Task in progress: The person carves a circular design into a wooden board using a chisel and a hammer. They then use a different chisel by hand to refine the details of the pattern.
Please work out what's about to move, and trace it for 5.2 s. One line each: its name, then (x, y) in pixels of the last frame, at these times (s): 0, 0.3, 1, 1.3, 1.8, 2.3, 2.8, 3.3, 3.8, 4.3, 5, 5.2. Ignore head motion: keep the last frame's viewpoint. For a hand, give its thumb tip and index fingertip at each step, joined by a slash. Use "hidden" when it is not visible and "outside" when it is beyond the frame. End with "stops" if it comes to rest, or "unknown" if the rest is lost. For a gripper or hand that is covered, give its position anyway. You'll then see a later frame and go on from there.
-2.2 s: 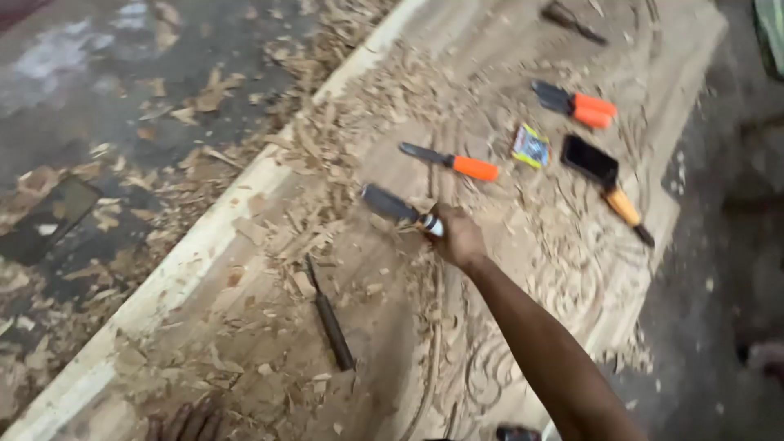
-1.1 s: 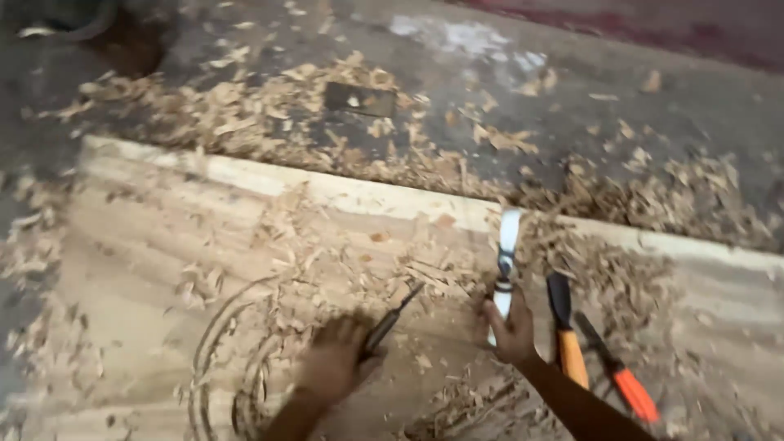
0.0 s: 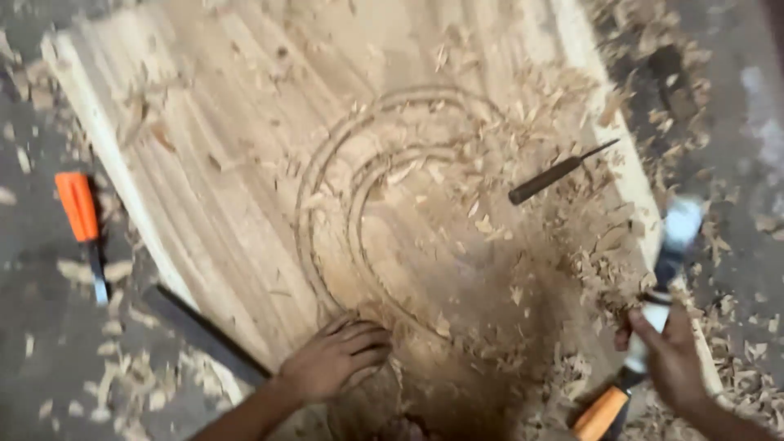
white-handled wide chisel: (660, 292) (570, 283) (665, 409) (529, 334) (442, 362) (435, 371) (428, 375) (420, 366) (413, 363) (402, 340) (440, 384) (436, 382)
left hand: (371, 374)/(387, 351) (376, 299)/(390, 285) (401, 363)/(407, 320) (429, 438)/(458, 414) (401, 360)/(408, 354) (390, 340)/(401, 351) (388, 341)/(397, 350) (378, 333)/(388, 345) (369, 331)/(384, 334) (356, 326)/(378, 330) (393, 355)/(401, 365) (390, 351)/(397, 367)
right hand: (637, 309)/(644, 303) (553, 318)/(563, 306) (640, 424)/(662, 417) (512, 367)/(518, 350) (464, 390)/(453, 359) (469, 407)/(463, 374) (458, 403)/(446, 373) (450, 399)/(441, 367) (443, 397)/(434, 366) (422, 381)/(418, 346) (475, 412)/(460, 384) (470, 409)/(457, 383)

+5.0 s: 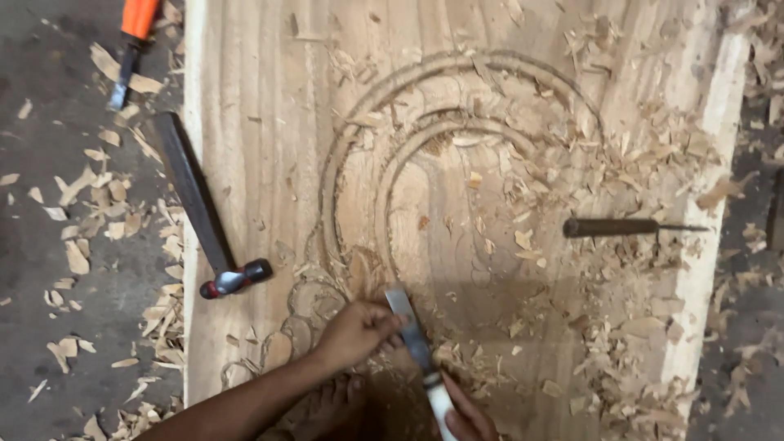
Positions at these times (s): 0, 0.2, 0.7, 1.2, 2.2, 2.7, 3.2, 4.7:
white-handled wide chisel: (429, 372) (426, 368) (393, 334) (422, 358) (420, 346) (464, 341) (449, 385) (429, 364)
left hand: (402, 321)/(402, 334) (400, 316)/(397, 334) (369, 284)/(377, 291) (395, 303)/(398, 313) (395, 298)/(397, 303) (359, 262)/(345, 222) (423, 354)/(426, 359) (399, 315)/(398, 329)
right hand: (448, 415)/(440, 379) (445, 410)/(438, 377) (412, 376)/(411, 334) (440, 396)/(433, 362) (442, 381)/(428, 351) (481, 381)/(471, 348) (476, 414)/(460, 385) (457, 399)/(441, 366)

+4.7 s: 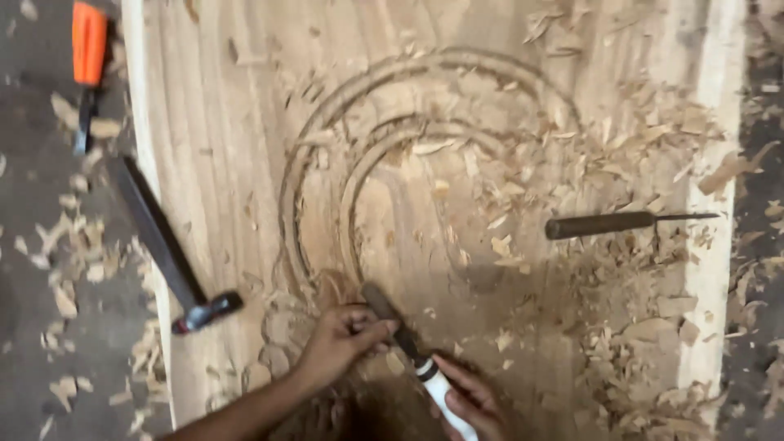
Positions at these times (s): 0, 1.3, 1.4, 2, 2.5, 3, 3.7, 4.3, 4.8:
white-handled wide chisel: (420, 364) (397, 333) (359, 297) (430, 342) (422, 345) (332, 285) (417, 338) (418, 349) (432, 348)
left hand: (384, 317)/(385, 330) (354, 285)/(354, 304) (322, 255)/(327, 263) (394, 306)/(393, 315) (387, 301)/(392, 307) (294, 229)/(300, 243) (396, 319)/(410, 325) (386, 312)/(399, 322) (390, 305)/(395, 311)
right hand: (450, 399)/(437, 363) (424, 371)/(413, 332) (389, 350)/(385, 306) (458, 373)/(444, 340) (446, 371)/(434, 340) (346, 338)/(352, 286) (419, 384)/(428, 342) (440, 386)/(449, 344) (463, 372)/(447, 343)

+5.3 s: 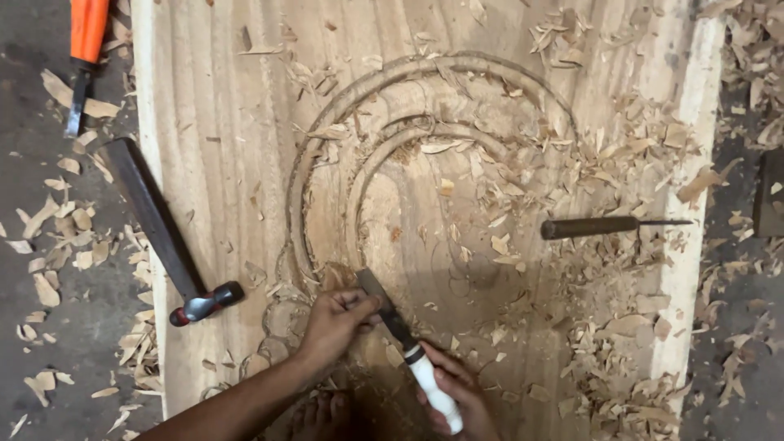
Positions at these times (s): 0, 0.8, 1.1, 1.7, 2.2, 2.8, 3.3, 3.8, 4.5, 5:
white-handled wide chisel: (410, 349) (422, 353) (426, 351) (410, 341) (445, 314) (421, 340) (410, 332) (392, 315) (407, 323) (404, 323)
left hand: (376, 301)/(381, 310) (388, 308)/(387, 318) (389, 305)/(391, 316) (381, 297)/(386, 302) (368, 299)/(378, 302) (388, 297)/(389, 308) (379, 293)/(384, 299) (372, 270)/(379, 275) (377, 275)/(379, 277) (376, 281)/(375, 286)
right hand: (437, 373)/(422, 345) (450, 373)/(426, 350) (457, 367)/(433, 343) (439, 365)/(418, 338) (464, 353)/(454, 311) (445, 363)/(434, 332) (430, 356)/(420, 327) (406, 344)/(401, 311) (428, 357)/(425, 323) (425, 354)/(414, 326)

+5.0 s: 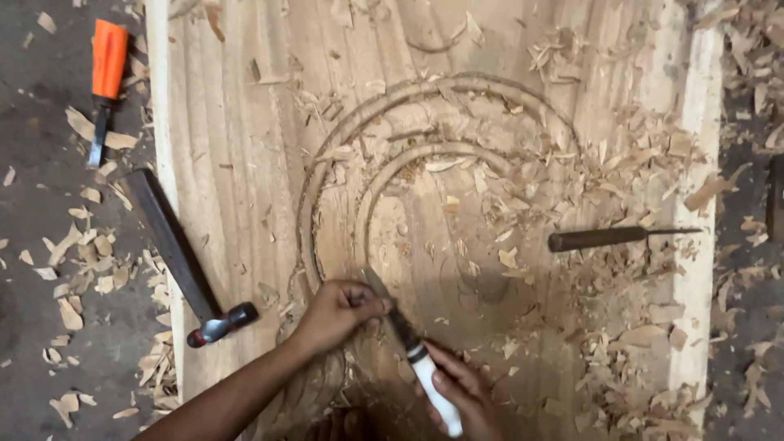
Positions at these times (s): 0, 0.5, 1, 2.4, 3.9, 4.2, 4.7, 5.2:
white-handled wide chisel: (414, 349) (395, 342) (389, 332) (416, 372) (407, 350) (389, 333) (410, 359) (412, 346)
left hand: (384, 307)/(384, 312) (373, 291)/(379, 294) (369, 291)/(376, 293) (377, 315)/(377, 326) (376, 300)/(383, 307) (360, 281)/(373, 293) (381, 317)/(378, 327) (373, 297)/(380, 304)
right hand: (436, 382)/(424, 351) (414, 368)/(408, 336) (403, 364)/(400, 330) (431, 403)/(436, 372) (419, 386)/(420, 349) (396, 365)/(402, 334) (428, 390)/(428, 358) (429, 377)/(426, 346)

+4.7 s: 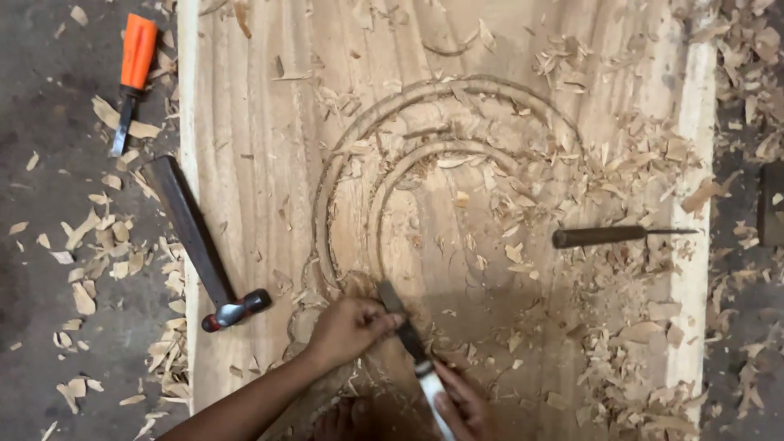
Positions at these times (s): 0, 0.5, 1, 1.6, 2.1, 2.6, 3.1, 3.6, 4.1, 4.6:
white-handled wide chisel: (421, 364) (424, 350) (398, 333) (433, 380) (421, 364) (404, 338) (389, 310) (423, 367) (404, 335) (412, 311)
left hand: (395, 321)/(391, 331) (387, 301)/(393, 308) (371, 277)/(381, 285) (393, 326)/(388, 337) (389, 309)/(389, 321) (377, 283)/(385, 294) (359, 274)/(376, 276) (390, 320)/(388, 330) (379, 284)/(383, 297) (363, 281)/(378, 291)
right hand: (438, 395)/(437, 364) (440, 381)/(437, 351) (408, 364)/(410, 333) (445, 403)/(445, 372) (435, 396)/(438, 367) (412, 376)/(419, 343) (391, 346)/(404, 319) (438, 397)/(441, 365) (412, 373)/(417, 341) (422, 351)/(432, 322)

